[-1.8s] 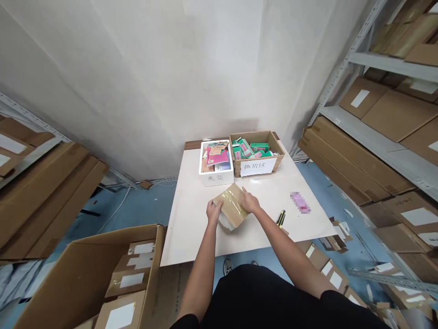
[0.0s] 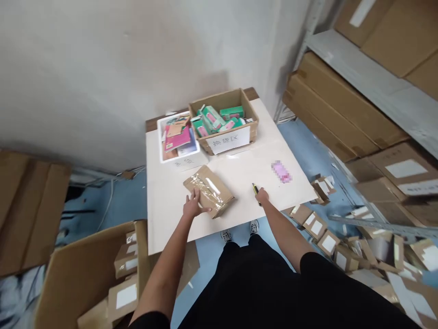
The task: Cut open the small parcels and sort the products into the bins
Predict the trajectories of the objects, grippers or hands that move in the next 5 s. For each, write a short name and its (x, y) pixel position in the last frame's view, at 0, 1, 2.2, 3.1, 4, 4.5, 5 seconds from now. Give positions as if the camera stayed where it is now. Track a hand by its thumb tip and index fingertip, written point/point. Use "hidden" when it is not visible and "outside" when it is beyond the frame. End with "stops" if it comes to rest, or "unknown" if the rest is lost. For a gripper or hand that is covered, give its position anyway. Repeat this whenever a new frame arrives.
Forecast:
small taped cardboard parcel: (209, 191) (209, 192) (206, 201) (207, 201) (202, 197) (199, 200) (200, 204)
yellow and black utility knife: (257, 193) (217, 188) (229, 179) (238, 199) (223, 180) (229, 190) (227, 187)
left hand: (210, 210)/(198, 190) (214, 210)/(204, 191) (209, 213)/(206, 203) (210, 214)/(206, 201) (194, 218)/(196, 212) (197, 218)/(197, 206) (207, 218)/(199, 201)
right hand: (251, 191)/(255, 188) (211, 205)/(212, 194) (223, 186)/(229, 174) (237, 210)/(235, 200) (211, 190)/(221, 175) (217, 202)/(227, 188) (224, 194)/(222, 185)

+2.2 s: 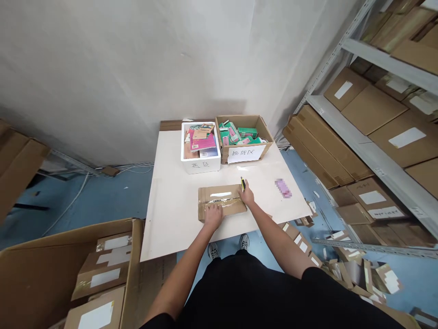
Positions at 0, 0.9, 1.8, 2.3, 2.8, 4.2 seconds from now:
yellow and black utility knife: (243, 186) (248, 205) (235, 186) (240, 197) (240, 193) (243, 198)
left hand: (224, 214)/(221, 204) (226, 215)/(221, 202) (211, 217)/(210, 212) (211, 218)/(212, 206) (223, 218)/(216, 201) (224, 219)/(216, 201)
right hand: (241, 189)/(246, 180) (253, 213)/(250, 204) (229, 192)/(239, 180) (233, 204)/(243, 192) (243, 196)/(241, 188) (245, 202)/(242, 195)

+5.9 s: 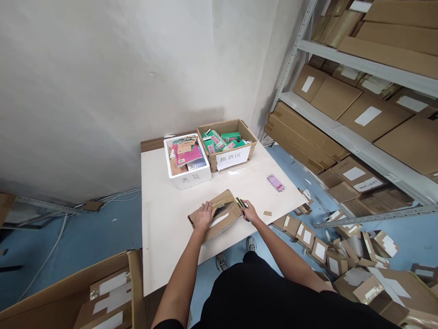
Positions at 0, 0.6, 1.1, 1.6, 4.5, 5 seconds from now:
yellow and black utility knife: (242, 205) (240, 202) (242, 209) (247, 220) (225, 198) (225, 204)
left hand: (214, 210)/(211, 203) (214, 210)/(211, 203) (213, 210)/(212, 203) (212, 213)/(214, 205) (213, 230)/(211, 203) (216, 231)/(211, 204)
right hand: (241, 207)/(241, 201) (238, 203)/(238, 199) (241, 212)/(240, 207) (247, 224)/(243, 219) (222, 200)/(222, 197) unknown

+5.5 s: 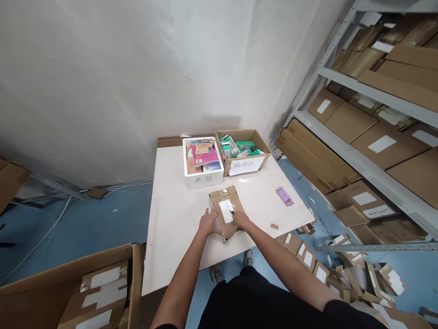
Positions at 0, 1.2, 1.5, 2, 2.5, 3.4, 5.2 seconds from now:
small taped cardboard parcel: (227, 211) (236, 207) (237, 207) (237, 209) (236, 208) (242, 202) hidden
yellow and black utility knife: (233, 214) (257, 193) (257, 198) (255, 202) (253, 200) (258, 186) hidden
left hand: (221, 234)/(220, 205) (246, 218)/(244, 209) (250, 216)/(246, 206) (251, 216)/(247, 206) (250, 216)/(246, 206) (234, 210)/(229, 207) unknown
right hand: (230, 220)/(233, 214) (257, 198)/(258, 193) (260, 204)/(257, 197) (258, 212)/(254, 203) (260, 207)/(255, 199) (252, 188)/(256, 188) unknown

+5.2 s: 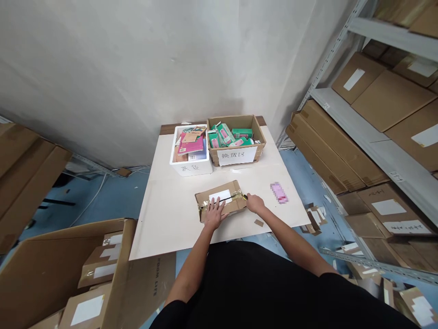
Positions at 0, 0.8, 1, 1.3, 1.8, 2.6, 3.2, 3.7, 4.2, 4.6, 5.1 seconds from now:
small taped cardboard parcel: hidden (220, 199) (220, 198) (221, 200) (221, 201) (223, 203) (219, 201) (202, 202) (202, 196) (203, 201) (205, 202)
dark-covered book: hidden hidden hidden hidden hidden (219, 206) (219, 206) (219, 206) (219, 206) (219, 209) (222, 216)

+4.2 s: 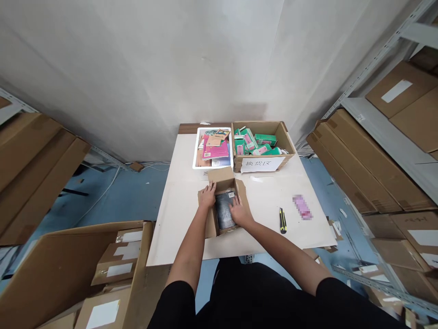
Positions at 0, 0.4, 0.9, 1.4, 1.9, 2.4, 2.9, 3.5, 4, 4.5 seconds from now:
small taped cardboard parcel: (225, 205) (227, 210) (228, 211) (215, 215) (193, 211) (191, 214) stops
dark-covered book: (227, 209) (232, 215) (235, 222) (233, 198) (245, 215) (246, 216) (245, 209) (252, 176) (249, 169) (249, 164)
left hand: (213, 195)/(216, 183) (211, 195)/(215, 182) (212, 195)/(215, 183) (198, 197)/(201, 184) (190, 198)/(189, 183) (240, 223)/(236, 216) (247, 215)/(244, 210) (256, 198)/(248, 182) (273, 204)/(265, 183) (282, 202)/(269, 178)
right hand: (231, 213)/(225, 205) (225, 209)/(222, 193) (225, 208)/(223, 200) (238, 189)/(240, 187) (246, 206)/(244, 199) (253, 230)/(248, 216) (251, 216)/(253, 206) (293, 201)/(288, 189) (286, 196)/(288, 178) (283, 212)/(280, 196)

